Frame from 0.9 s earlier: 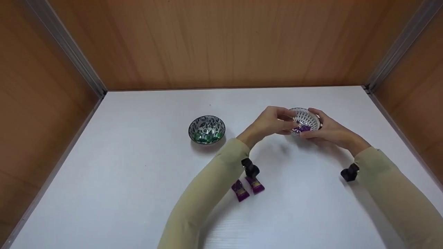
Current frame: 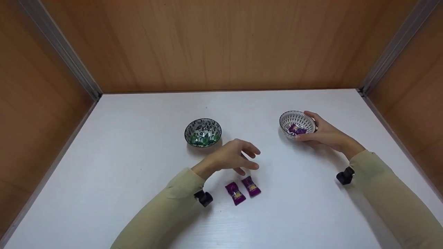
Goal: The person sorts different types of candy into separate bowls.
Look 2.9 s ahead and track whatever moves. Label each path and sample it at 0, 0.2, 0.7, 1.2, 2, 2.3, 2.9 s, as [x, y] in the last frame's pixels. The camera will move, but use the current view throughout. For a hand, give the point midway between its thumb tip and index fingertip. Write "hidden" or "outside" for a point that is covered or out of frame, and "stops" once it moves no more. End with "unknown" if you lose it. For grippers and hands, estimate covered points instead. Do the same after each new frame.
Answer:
left hand: [256, 162] [254, 169] [249, 179] [249, 183] [253, 185] stops

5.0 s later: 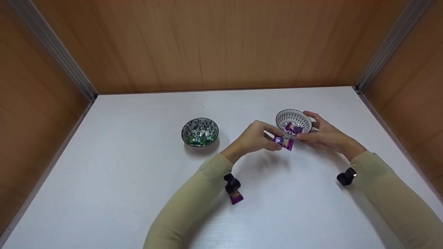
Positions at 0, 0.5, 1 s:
purple wrapped candy: [284, 142] [286, 128] [285, 124]
left hand: [280, 143] [281, 128] [281, 123]

